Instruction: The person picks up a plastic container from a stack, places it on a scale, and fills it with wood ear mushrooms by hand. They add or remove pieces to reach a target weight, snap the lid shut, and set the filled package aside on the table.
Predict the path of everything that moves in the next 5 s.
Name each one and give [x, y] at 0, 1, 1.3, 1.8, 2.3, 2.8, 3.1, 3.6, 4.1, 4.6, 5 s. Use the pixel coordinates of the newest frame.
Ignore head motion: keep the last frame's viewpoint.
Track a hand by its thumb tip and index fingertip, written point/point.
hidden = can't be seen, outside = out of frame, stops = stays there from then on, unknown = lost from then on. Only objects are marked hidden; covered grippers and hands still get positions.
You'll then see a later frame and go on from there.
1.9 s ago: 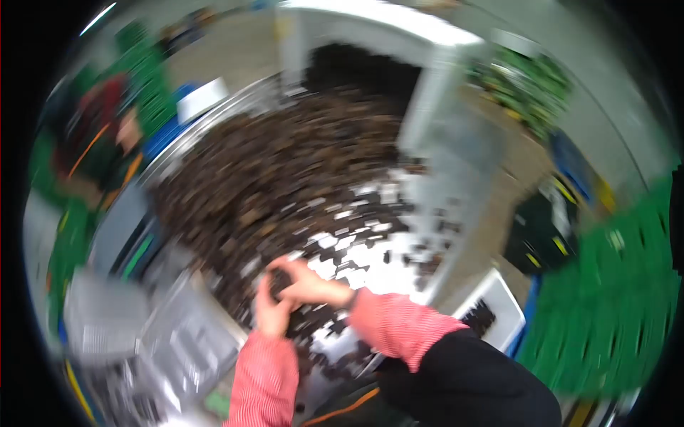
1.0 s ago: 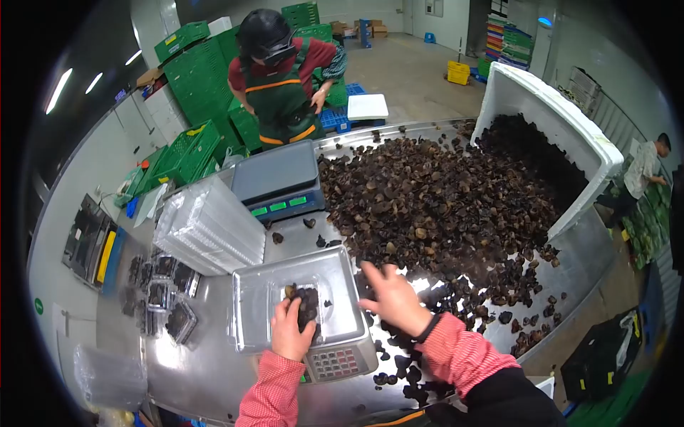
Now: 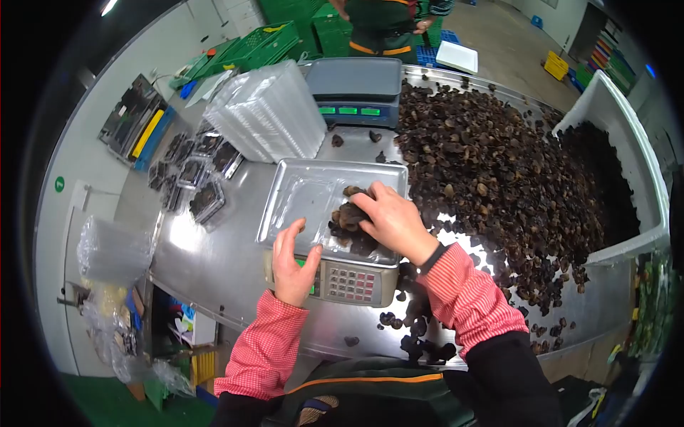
clear plastic clamshell container: [336, 212] [336, 212] [336, 212] [336, 212] [336, 212] [336, 212] [347, 216] [348, 208] [353, 206] [229, 191] [207, 201]
handful of wood ear mushrooms: [354, 224] [356, 217] [356, 217] [356, 217] [356, 217] [356, 217] [356, 217] [344, 208] [345, 207] [211, 189] [188, 195]
left hand: [315, 249]/[301, 221] [274, 237]/[276, 235] [276, 233]/[279, 231] [277, 229]/[280, 228] [278, 230]/[280, 229] [268, 225]/[277, 228] [307, 232]/[306, 219] [332, 251]/[306, 222] [315, 216]/[301, 196] [203, 211]/[210, 213] [236, 224]/[240, 219]
right hand: [366, 225]/[358, 201] [393, 210]/[402, 207] [399, 207]/[402, 210] [397, 205]/[397, 205] [373, 221]/[376, 208] [373, 201]/[377, 194] [422, 207]/[427, 203] [389, 202]/[390, 204] [386, 195]/[393, 193] [267, 137]/[272, 118] [262, 106]/[263, 101]

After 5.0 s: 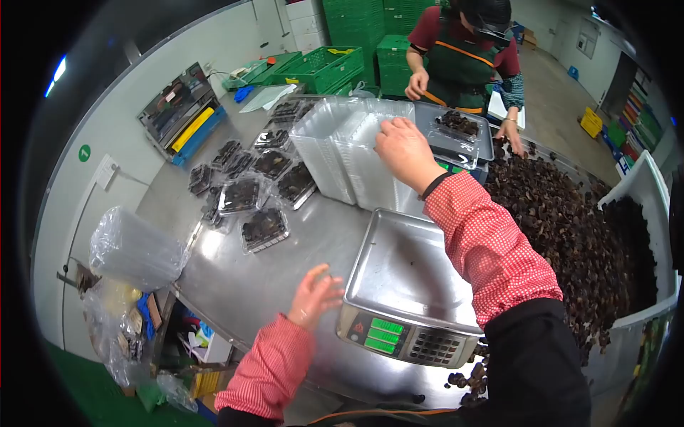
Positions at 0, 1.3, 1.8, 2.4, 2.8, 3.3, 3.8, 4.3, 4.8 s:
clear plastic clamshell container: [355, 121] [394, 265] [394, 265] [394, 265] [394, 265] [394, 265] [394, 265] [390, 260] [412, 266]
handful of wood ear mushrooms: hidden [522, 364] [515, 362] [512, 328] [428, 270] stops
left hand: [328, 277]/[326, 268] [483, 365]/[519, 336] [489, 367]/[519, 335] [510, 344]/[523, 313] [428, 292]/[432, 254] [382, 291]/[380, 271] [371, 308]/[358, 292] [341, 276]/[350, 275] [412, 315]/[389, 286]
right hand: [384, 148]/[383, 143] [537, 370]/[559, 348] [514, 388]/[543, 356] [519, 343]/[528, 316] [439, 291]/[446, 256] [511, 313]/[523, 289] [509, 308]/[513, 304] [484, 265]/[486, 254] [465, 259]/[461, 260]

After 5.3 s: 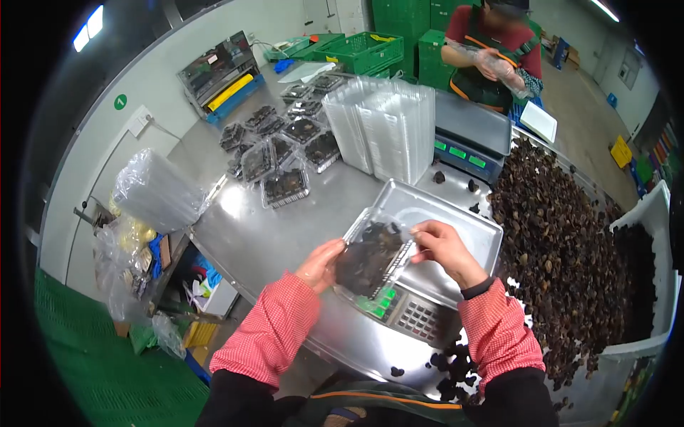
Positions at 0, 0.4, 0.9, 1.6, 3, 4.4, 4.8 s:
clear plastic clamshell container: [373, 257] [296, 158] [319, 157] stops
clear plastic clamshell container: hidden [371, 91] [397, 94] [426, 251] stops
handful of wood ear mushrooms: [372, 256] [292, 152] [315, 147] hidden hidden hidden hidden
handful of wood ear mushrooms: hidden hidden hidden hidden hidden [519, 333] [516, 298]
left hand: [341, 242]/[349, 237] [289, 185]/[301, 190] [332, 254]/[342, 253] [459, 343]/[464, 341] [506, 373]/[507, 372] [507, 341]/[528, 318] [503, 311]/[520, 274]
right hand: [416, 232]/[411, 233] [386, 118]/[393, 111] [411, 129]/[416, 123] [521, 293]/[538, 277] [574, 380]/[580, 385] [514, 344]/[525, 325] [514, 315]/[527, 284]

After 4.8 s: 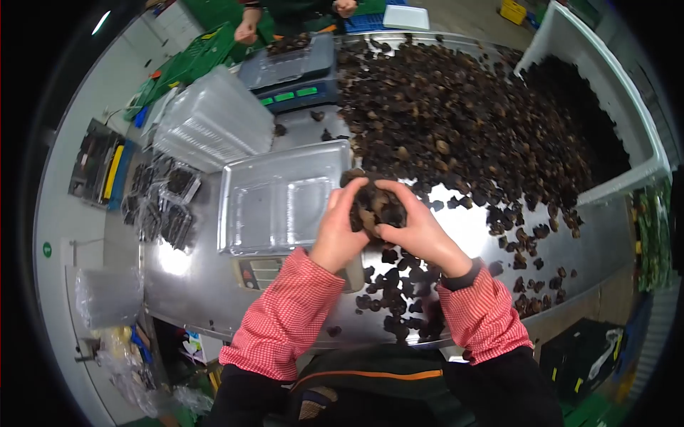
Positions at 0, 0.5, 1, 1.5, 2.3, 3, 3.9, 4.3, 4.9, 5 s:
clear plastic clamshell container: [276, 213] [276, 213] [276, 213] [276, 213] [294, 206] [239, 214] [103, 185] [103, 185] hidden hidden
clear plastic clamshell container: hidden hidden hidden hidden hidden hidden [184, 108] [188, 111] [277, 205] [277, 205]
handful of wood ear mushrooms: [376, 208] [288, 208] [288, 210] [288, 210] [290, 204] [250, 209] hidden hidden hidden hidden
left hand: [374, 229]/[365, 180] [281, 231]/[274, 190] [240, 246]/[232, 229] [216, 238]/[226, 240] [303, 249]/[289, 230] [232, 248]/[220, 236] [187, 231]/[196, 221] [215, 261]/[223, 246] [352, 294]/[363, 279] [372, 291]/[382, 276]
right hand: [383, 229]/[381, 186] [307, 215]/[292, 173] [369, 240]/[368, 222] [308, 234]/[299, 195] [323, 154]/[324, 167] [299, 185]/[298, 184] [188, 126]/[188, 115] [189, 139]/[186, 133] [404, 187]/[419, 159] [467, 156]/[485, 132]

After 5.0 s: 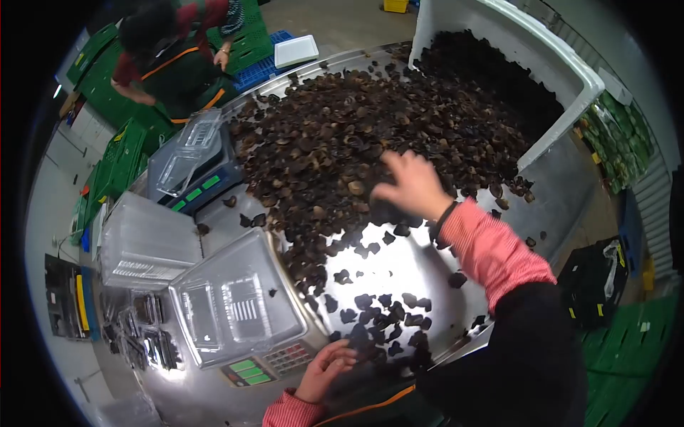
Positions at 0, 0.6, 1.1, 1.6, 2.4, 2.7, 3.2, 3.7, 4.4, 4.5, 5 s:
handful of wood ear mushrooms: hidden hidden hidden hidden hidden hidden [407, 302] [394, 297] [256, 307] [233, 314] [235, 302]
left hand: [341, 360]/[345, 341] [406, 329]/[404, 312] [414, 333]/[413, 318] [416, 332]/[414, 316] [410, 332]/[406, 315] [405, 330]/[403, 316] [370, 323]/[360, 307] [384, 316]/[380, 276] [261, 332]/[232, 298] [242, 333]/[208, 302] [248, 326]/[233, 305]
right hand: [379, 192]/[390, 157] [388, 255]/[382, 221] [459, 199]/[471, 167] [412, 241]/[410, 211] [405, 314]/[388, 289] [426, 228]/[430, 192] [432, 309]/[427, 267] [406, 314]/[400, 276] [265, 328]/[243, 286] [244, 333]/[225, 289] [352, 280]/[341, 245]

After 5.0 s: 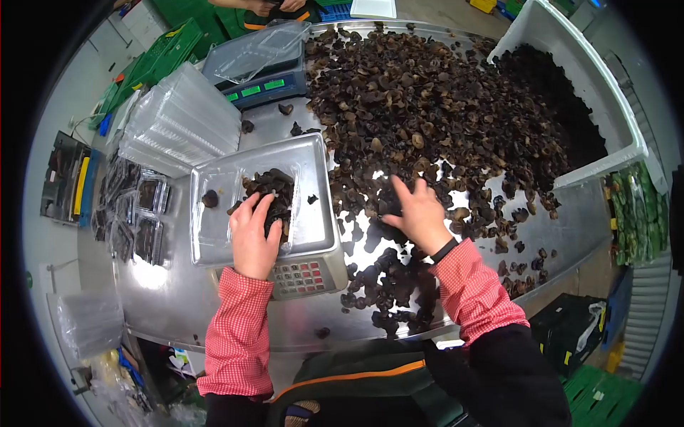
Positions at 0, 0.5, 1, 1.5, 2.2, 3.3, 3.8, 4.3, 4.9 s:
clear plastic clamshell container: [246, 211] [246, 211] [246, 211] [246, 211] [240, 212] [244, 201] [245, 197] [249, 193] [251, 199]
left hand: [276, 225]/[271, 197] [242, 233]/[221, 203] [213, 272]/[199, 255] [198, 268]/[198, 259] [176, 246]/[193, 232] [200, 215]/[175, 204] [234, 198]/[233, 188] [255, 188]/[252, 182] [254, 194]/[251, 191]
right hand: [393, 214]/[397, 177] [385, 209]/[385, 204] [319, 200]/[318, 184] [381, 262]/[383, 260] [303, 155]/[307, 156] [284, 174]/[285, 169] [276, 199]/[263, 191] [271, 175]/[261, 166] [264, 171]/[266, 168]

